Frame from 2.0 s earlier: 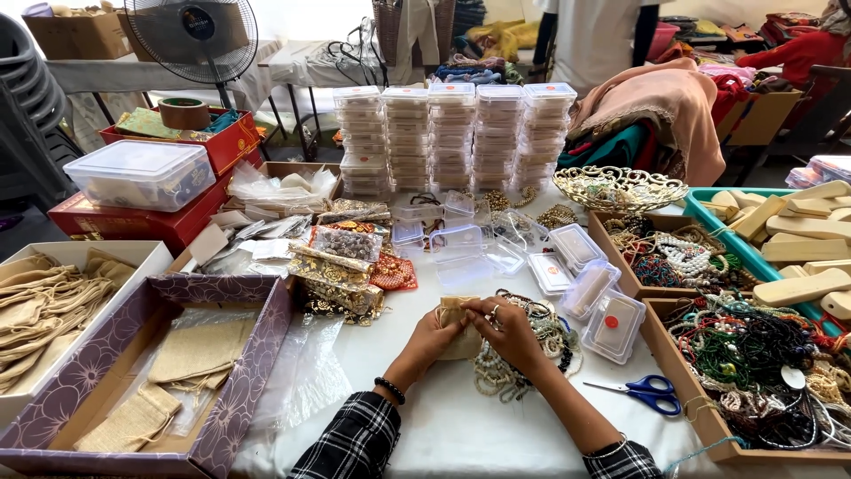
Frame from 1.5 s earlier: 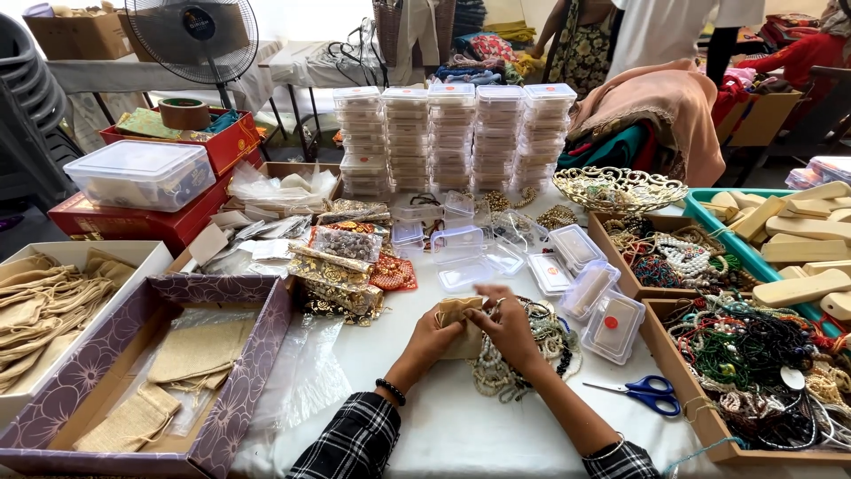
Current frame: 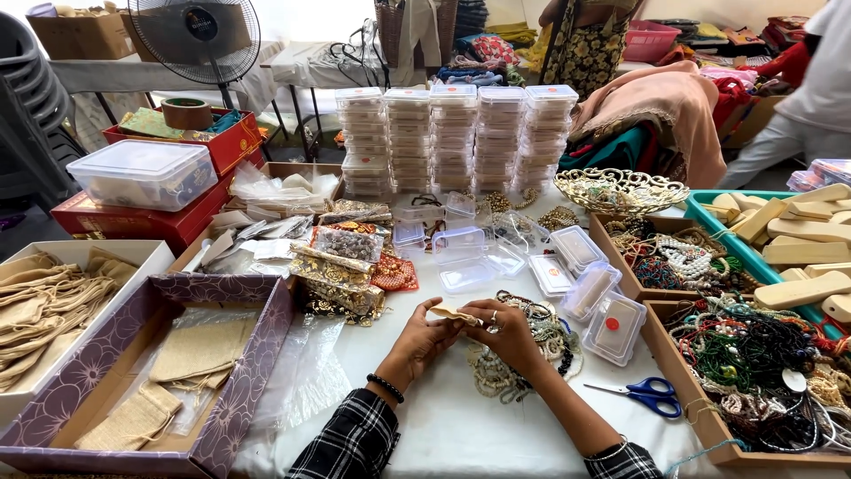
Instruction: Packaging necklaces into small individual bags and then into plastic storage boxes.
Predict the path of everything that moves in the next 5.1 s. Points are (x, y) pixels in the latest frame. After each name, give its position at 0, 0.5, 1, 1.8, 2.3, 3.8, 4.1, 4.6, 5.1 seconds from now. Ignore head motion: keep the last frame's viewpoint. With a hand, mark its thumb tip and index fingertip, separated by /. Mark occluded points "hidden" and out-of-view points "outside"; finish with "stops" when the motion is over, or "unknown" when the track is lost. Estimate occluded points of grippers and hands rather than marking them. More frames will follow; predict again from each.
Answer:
folded beige cloth pouch: (455, 319) (462, 318) (473, 312) (466, 321) (458, 309) (466, 306) stops
left hand: (455, 320)/(442, 301) (463, 318)/(463, 310) (473, 326)/(473, 310) (443, 307)/(462, 312) (453, 309)/(458, 298) (406, 310)/(383, 276) (435, 318)/(425, 296) (392, 300)/(357, 264) (371, 296)/(359, 272)
right hand: (465, 332)/(460, 309) (470, 322)/(468, 311) (485, 307)/(480, 301) (488, 323)/(475, 316) (489, 307)/(476, 307) (480, 312)/(478, 298) stops

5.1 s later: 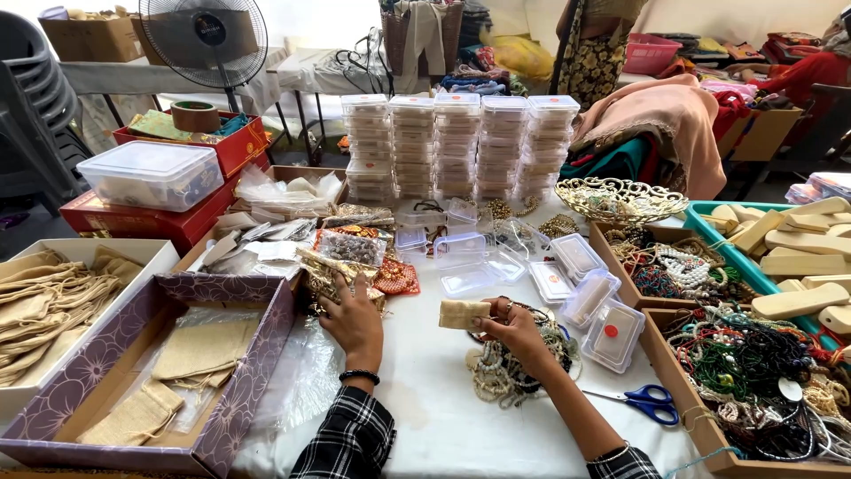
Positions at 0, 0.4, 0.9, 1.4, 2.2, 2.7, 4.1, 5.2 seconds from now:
folded beige cloth pouch: (464, 315) (464, 316) (464, 315) (504, 299) (467, 321) (457, 336) hidden (457, 327)
small clear hinged plastic box: (465, 266) (465, 266) (471, 257) (441, 282) (452, 342) (457, 352) (458, 331) (459, 326)
left hand: (370, 301)/(358, 276) (416, 296)/(391, 258) (468, 284)/(464, 273) (418, 280)/(418, 275) (453, 345)/(444, 307) (453, 358)/(451, 316) (451, 331)/(431, 301) (428, 302)/(445, 294)
right hand: (476, 320)/(475, 308) (477, 322)/(475, 309) (478, 320)/(474, 310) (523, 306)/(510, 293) (481, 332)/(472, 311) (480, 348)/(460, 335) (481, 327)/(483, 288) (464, 360)/(467, 305)

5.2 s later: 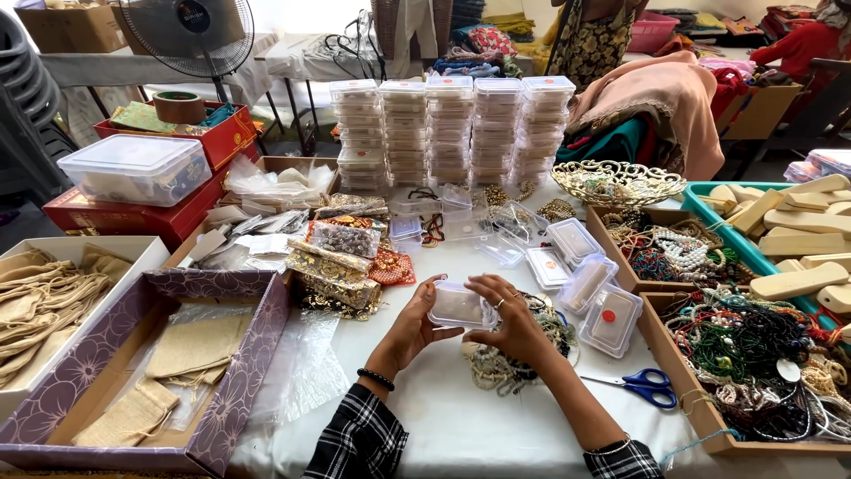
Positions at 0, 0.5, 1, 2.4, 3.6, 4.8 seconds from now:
small clear hinged plastic box: (460, 306) (469, 305) (472, 307) (557, 258) (550, 272) (550, 272)
bunch of white and dark bead necklaces: (520, 343) (520, 343) (520, 343) (520, 343) (519, 338) (500, 342)
left hand: (428, 284)/(445, 276) (439, 289)/(442, 271) (440, 292)/(452, 287) (488, 349)/(488, 343) (491, 360)/(490, 332) (411, 290)/(400, 262)
right hand: (465, 339)/(467, 285) (498, 285)/(486, 277) (499, 285)/(487, 283) (556, 272)/(595, 253) (510, 283)/(511, 279) (497, 309)/(493, 302)

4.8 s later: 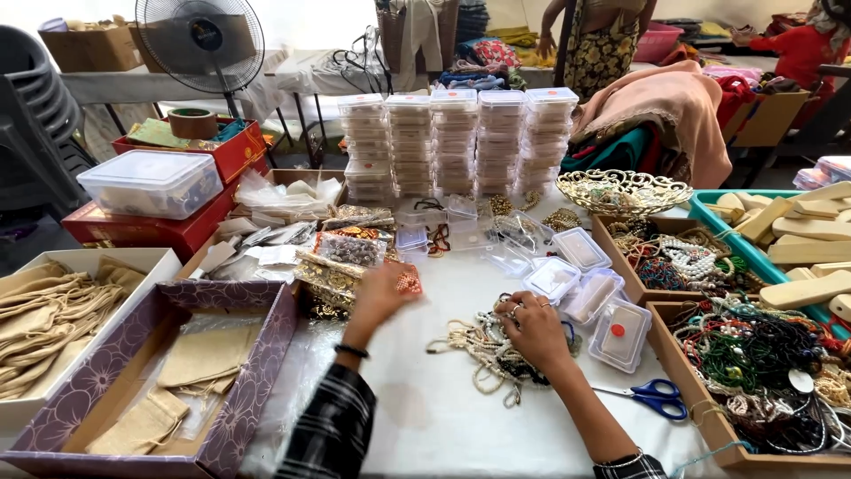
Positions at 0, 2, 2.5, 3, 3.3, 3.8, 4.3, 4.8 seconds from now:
bunch of beige drawstring pouches: hidden hidden hidden hidden (56, 305) (212, 245) (376, 323) (314, 301)

